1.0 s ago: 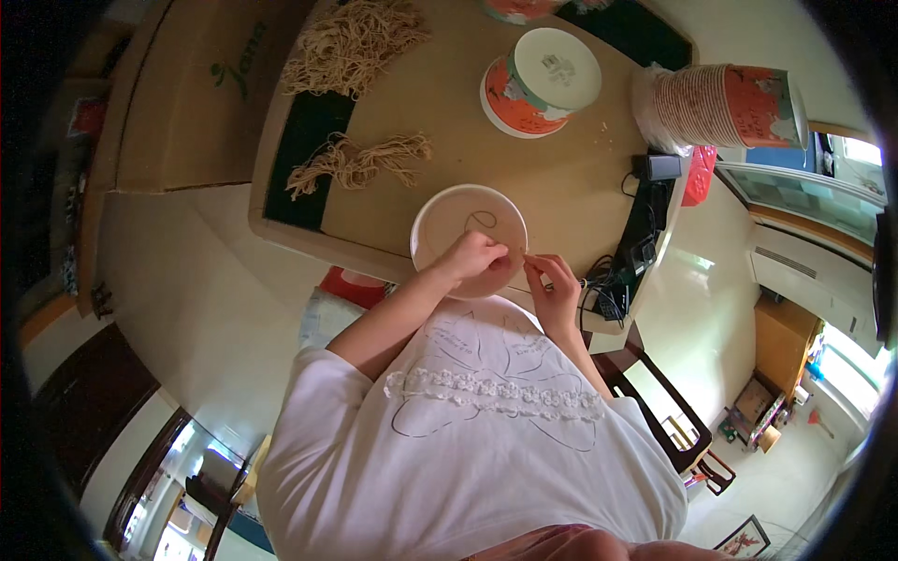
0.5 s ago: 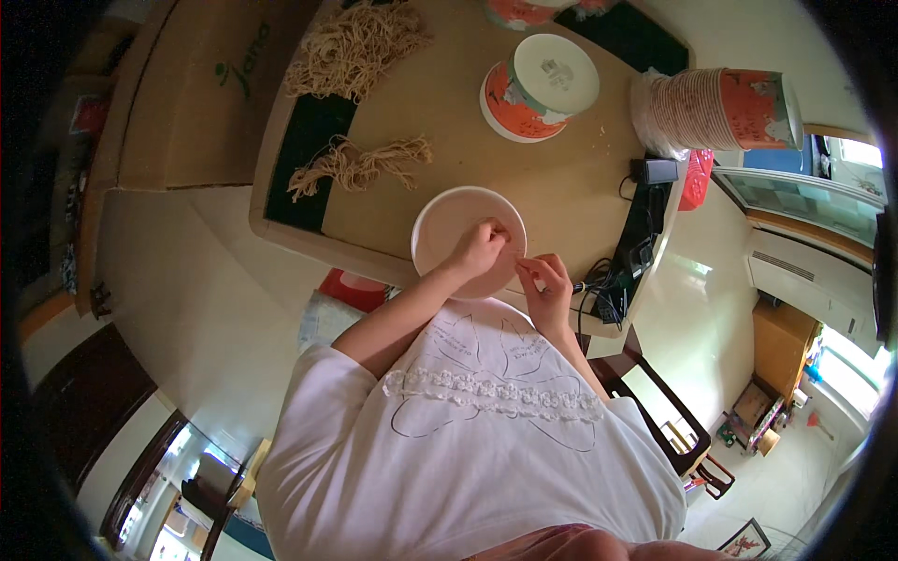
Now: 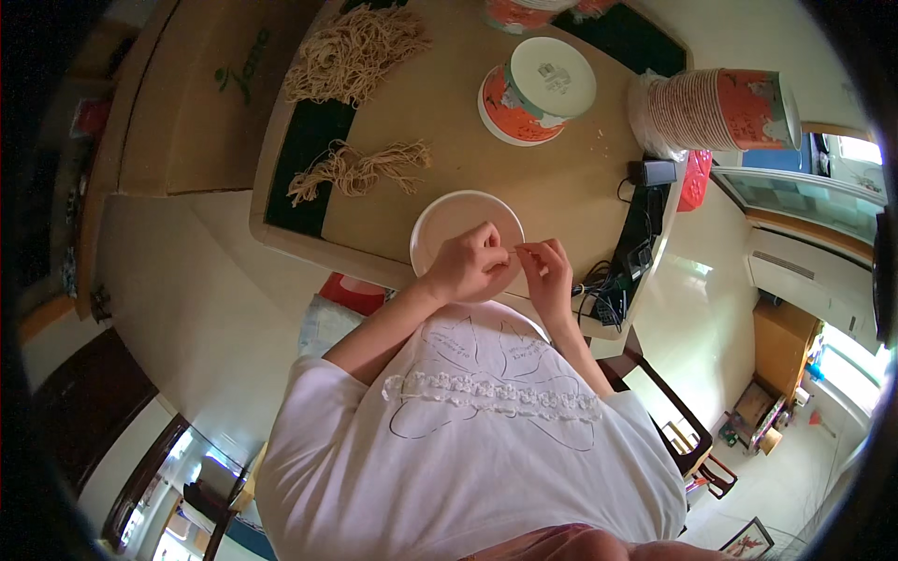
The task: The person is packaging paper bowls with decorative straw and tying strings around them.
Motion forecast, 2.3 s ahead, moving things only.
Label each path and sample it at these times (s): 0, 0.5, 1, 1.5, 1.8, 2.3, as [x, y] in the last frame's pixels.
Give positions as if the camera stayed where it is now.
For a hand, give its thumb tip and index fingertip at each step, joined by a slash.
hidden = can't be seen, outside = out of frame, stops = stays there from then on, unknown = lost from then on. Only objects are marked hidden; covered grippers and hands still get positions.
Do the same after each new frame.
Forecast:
thin tan string: [514, 250] [506, 252] [499, 242] [499, 237] [502, 222] [497, 220]
left hand: [503, 263]/[501, 256] [495, 232]/[495, 240] [517, 256]/[513, 263] [521, 246]/[519, 250] [520, 231]/[519, 235] [513, 235]/[514, 234]
right hand: [522, 255]/[520, 250] [521, 261]/[521, 255] [516, 280]/[517, 271] [521, 272]/[521, 261] [527, 254]/[528, 247] [527, 237]/[526, 229]

